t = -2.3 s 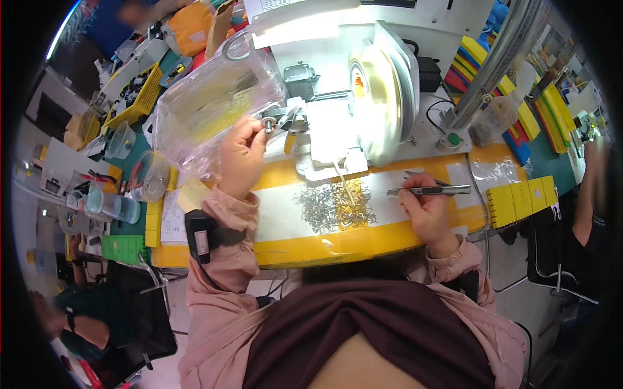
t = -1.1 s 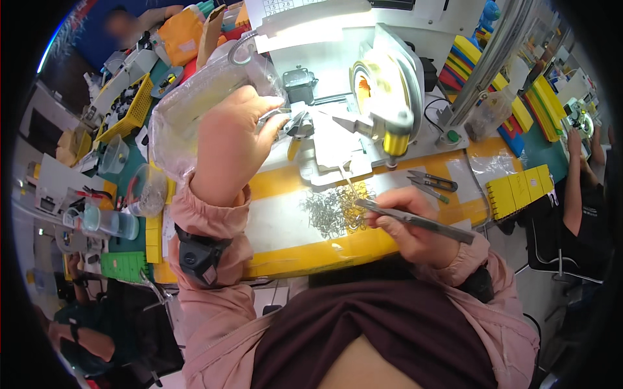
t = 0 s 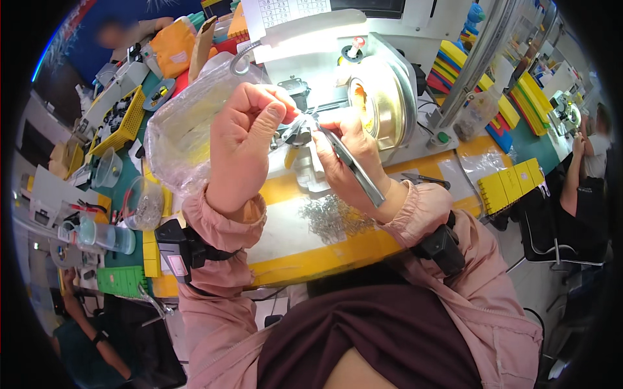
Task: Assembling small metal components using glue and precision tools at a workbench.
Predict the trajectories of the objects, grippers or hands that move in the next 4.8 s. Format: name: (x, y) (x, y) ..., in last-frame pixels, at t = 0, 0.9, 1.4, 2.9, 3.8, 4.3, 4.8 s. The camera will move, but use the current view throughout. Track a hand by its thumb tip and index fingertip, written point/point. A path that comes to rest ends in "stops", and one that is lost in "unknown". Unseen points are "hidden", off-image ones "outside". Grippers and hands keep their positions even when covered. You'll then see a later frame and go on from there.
metal tweezers: (349, 163) hidden hidden (411, 200) stops
black thread snips: (426, 181) (426, 181) (426, 181) (426, 181) (426, 181) (432, 180) (377, 202)
left hand: (280, 104)/(280, 108) (193, 103)/(178, 96) (250, 118)/(264, 132) (348, 198)/(339, 160) (347, 193)/(352, 187) stops
right hand: (322, 143)/(330, 128) (353, 187)/(340, 177) (313, 117)/(315, 127) (356, 174)/(350, 184) (428, 205)/(428, 196) (432, 188)/(435, 182) (374, 212)/(373, 196)

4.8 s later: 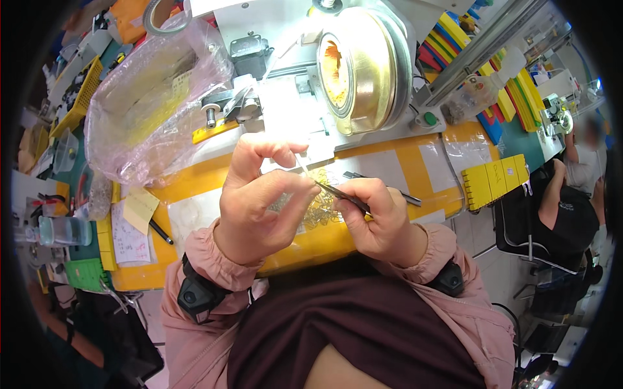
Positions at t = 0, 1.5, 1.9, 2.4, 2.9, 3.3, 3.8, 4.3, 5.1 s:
metal tweezers: (387, 191) (387, 191) (387, 191) (387, 191) (387, 191) (387, 191) (387, 191) (403, 167) (419, 177)
black thread snips: (345, 196) (413, 171) stops
white glue bottle with teal tip: (512, 61) (500, 143) (428, 116) (402, 108) (527, 148) (551, 84) (514, 66) stops
left hand: (310, 188)/(309, 183) (306, 169)/(309, 167) (312, 176)/(308, 171) (315, 178)/(311, 174) (303, 171)/(304, 171) (288, 171)/(289, 169) (300, 176)/(298, 176) (311, 176)/(309, 174) (304, 178)/(308, 178)
right hand: (340, 206)/(340, 188) (480, 144)/(473, 136) (390, 159)/(381, 114) (363, 140)/(358, 116) (512, 137)/(501, 113) (545, 73)/(540, 72) (429, 186)/(431, 176) (427, 189)/(434, 182) (398, 219)/(395, 209)

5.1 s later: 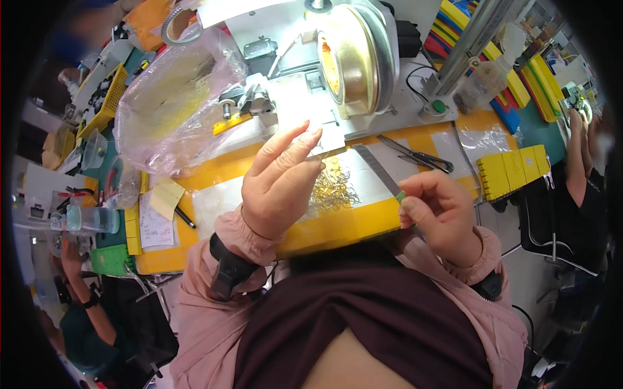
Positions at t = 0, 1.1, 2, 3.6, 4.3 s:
small flat blade with green end: (381, 173) (323, 151) (405, 173) stops
left hand: (310, 163)/(312, 162) (312, 164)/(313, 163) (285, 119)/(277, 110) (328, 124)/(325, 114) (429, 168)/(426, 156)
right hand: (403, 202)/(400, 193) (334, 170)/(347, 171) (411, 45)/(407, 45) (447, 83)/(446, 81) (484, 164)/(484, 144)

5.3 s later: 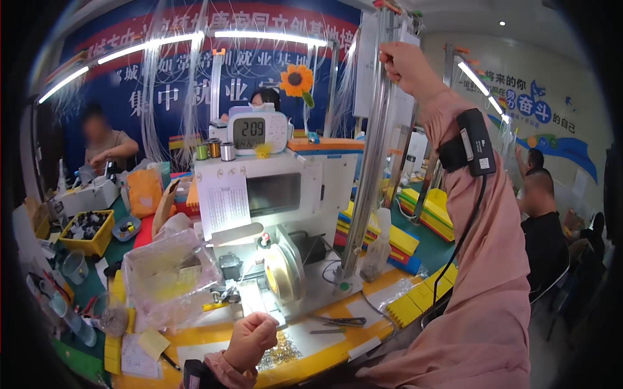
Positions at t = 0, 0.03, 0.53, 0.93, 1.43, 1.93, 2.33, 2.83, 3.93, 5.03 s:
left hand: (270, 321)/(276, 323) (271, 322)/(276, 326) (276, 336)/(280, 339) (186, 356)/(189, 360) (219, 346)/(223, 348) (275, 320)/(270, 284) (278, 294)/(279, 279) (187, 361)/(186, 351) (266, 353)/(263, 343) (256, 347)/(255, 338)
right hand: (385, 49)/(385, 53) (381, 47)/(381, 52) (407, 71)/(404, 83) (372, 251)/(370, 255) (359, 254)/(359, 256) (324, 266)/(319, 266) (304, 261)/(298, 262) (305, 351)/(306, 348) (301, 336)/(302, 337) (259, 340)/(262, 341)

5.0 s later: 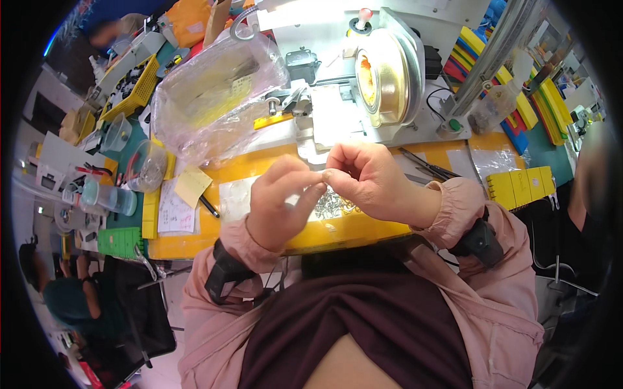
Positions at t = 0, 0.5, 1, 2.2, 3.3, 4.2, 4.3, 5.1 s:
left hand: (321, 188)/(322, 175) (286, 120)/(288, 117) (206, 90)/(223, 92) (283, 150)/(266, 117) (267, 112)/(270, 123) (265, 83)/(279, 66) (278, 67)/(291, 60) (292, 75)/(290, 78)
right hand: (328, 179)/(332, 181) (337, 126)/(337, 136) (323, 85)/(314, 94) (312, 167)/(322, 122) (388, 219)/(384, 190) (316, 117)/(317, 108) (320, 131)/(320, 119) (311, 102)/(311, 100)

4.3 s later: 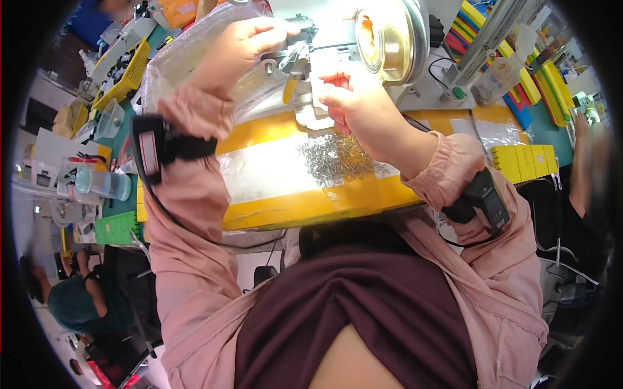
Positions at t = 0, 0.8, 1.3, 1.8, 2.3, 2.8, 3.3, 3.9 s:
thin wooden stick: (348, 132) (348, 132) (351, 125) (354, 118) (422, 121) (393, 126) (356, 142) (353, 133)
left hand: (275, 31)/(288, 25) (290, 36)/(287, 40) (285, 5)/(295, 4) (311, 82)/(308, 83) (307, 86)/(306, 84) (308, 88)/(307, 86) (307, 87)/(305, 86) (231, 48)/(228, 54)
right hand: (319, 93)/(319, 82) (309, 65)/(309, 64) (328, 87)/(318, 80) (364, 134)/(342, 117) (410, 124)/(404, 104) (398, 135)/(388, 122) (359, 177)/(354, 146) (360, 176)/(362, 166)

